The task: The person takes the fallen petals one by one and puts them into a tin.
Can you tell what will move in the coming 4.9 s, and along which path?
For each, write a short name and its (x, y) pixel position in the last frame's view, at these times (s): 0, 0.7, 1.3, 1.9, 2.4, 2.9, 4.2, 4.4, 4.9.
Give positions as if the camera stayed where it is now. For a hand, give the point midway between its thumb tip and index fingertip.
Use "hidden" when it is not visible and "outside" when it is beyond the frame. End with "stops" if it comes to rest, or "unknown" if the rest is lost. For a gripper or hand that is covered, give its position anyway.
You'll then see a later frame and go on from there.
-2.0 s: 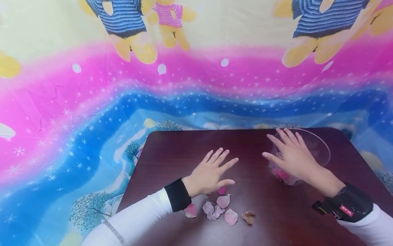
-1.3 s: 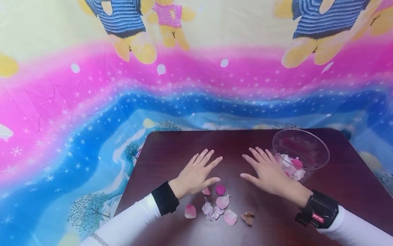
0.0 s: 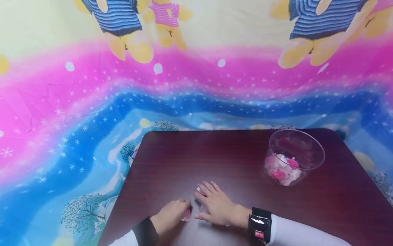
pink petal with a pale tip: (187, 215) (187, 209) (192, 169) (201, 166) (202, 167) (205, 165) (271, 134) (280, 134) hidden
left hand: (186, 215) (187, 209) (193, 169) (202, 167) (203, 167) (205, 164) (251, 186) (251, 186) unknown
right hand: (194, 204) (194, 193) (198, 172) (202, 167) (203, 167) (207, 165) (274, 134) (284, 134) (282, 144)

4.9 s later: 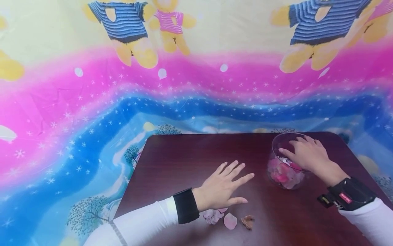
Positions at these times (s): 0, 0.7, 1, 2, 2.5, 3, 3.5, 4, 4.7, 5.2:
narrow pink and white petal: (206, 194) (206, 194) (206, 194) (206, 194) (208, 196) hidden hidden hidden (212, 168) (213, 168)
pale lilac blossom with a stem: (208, 214) (208, 214) (208, 214) (208, 214) (208, 214) (208, 214) (209, 211) (212, 193) (211, 179) (216, 183)
right hand: (284, 146) (267, 141) (251, 150) (222, 179) (214, 188) (212, 190) (213, 191) (212, 180) (214, 172) (215, 173)

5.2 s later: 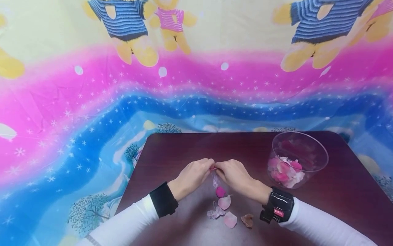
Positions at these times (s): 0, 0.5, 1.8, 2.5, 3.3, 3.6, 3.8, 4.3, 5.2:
narrow pink and white petal: (213, 167) (213, 169) (236, 159) (279, 135) hidden hidden hidden hidden hidden
pale lilac blossom with a stem: (216, 182) (205, 183) stops
left hand: (213, 171) (212, 171) (228, 168) (251, 175) unknown
right hand: (215, 172) (215, 172) (240, 161) (283, 140) (283, 146) (278, 143) (272, 140) (254, 145) (241, 194)

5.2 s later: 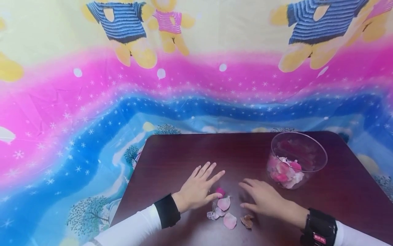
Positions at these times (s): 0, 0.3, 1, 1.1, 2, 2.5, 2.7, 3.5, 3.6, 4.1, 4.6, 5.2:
withered brown petal: (247, 221) (247, 221) (249, 228) (249, 228) (246, 205) (244, 181) (245, 174) (264, 157) (270, 153) (289, 145) (284, 156) (278, 169)
left hand: (224, 184) (226, 196) (235, 218) (237, 218) (234, 200) unknown
right hand: (240, 195) (242, 214) (250, 228) (249, 228) (245, 205) (242, 181) (243, 173) (264, 155) (270, 151) (290, 143) (293, 150) (273, 145)

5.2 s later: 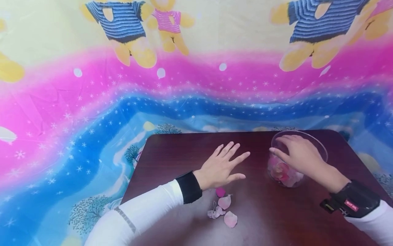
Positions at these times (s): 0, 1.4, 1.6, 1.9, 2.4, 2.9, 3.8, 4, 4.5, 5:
pale lilac blossom with a stem: (205, 184) (205, 184) (205, 184) (205, 184) (204, 188) (204, 188) (209, 161) (210, 160) (212, 164) (212, 165)
left hand: (247, 165) (216, 177) (212, 183) (204, 186) (202, 190) (200, 189) (206, 161) (207, 161) (211, 165) (213, 165)
right hand: (274, 145) (231, 171) (227, 173) (222, 178) (222, 180) unknown

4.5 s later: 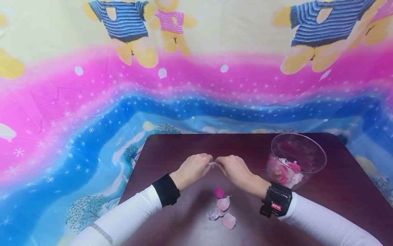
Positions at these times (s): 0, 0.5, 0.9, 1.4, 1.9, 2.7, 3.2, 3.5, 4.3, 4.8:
pale lilac blossom with a stem: (212, 165) (213, 165) (214, 166) (217, 163) (239, 151) (284, 135) hidden hidden hidden hidden
left hand: (212, 166) (213, 166) (218, 166) (219, 164) (237, 170) unknown
right hand: (215, 166) (216, 165) (219, 166) (222, 164) (244, 152) (288, 138) (283, 147) (269, 145) (233, 164) (225, 172)

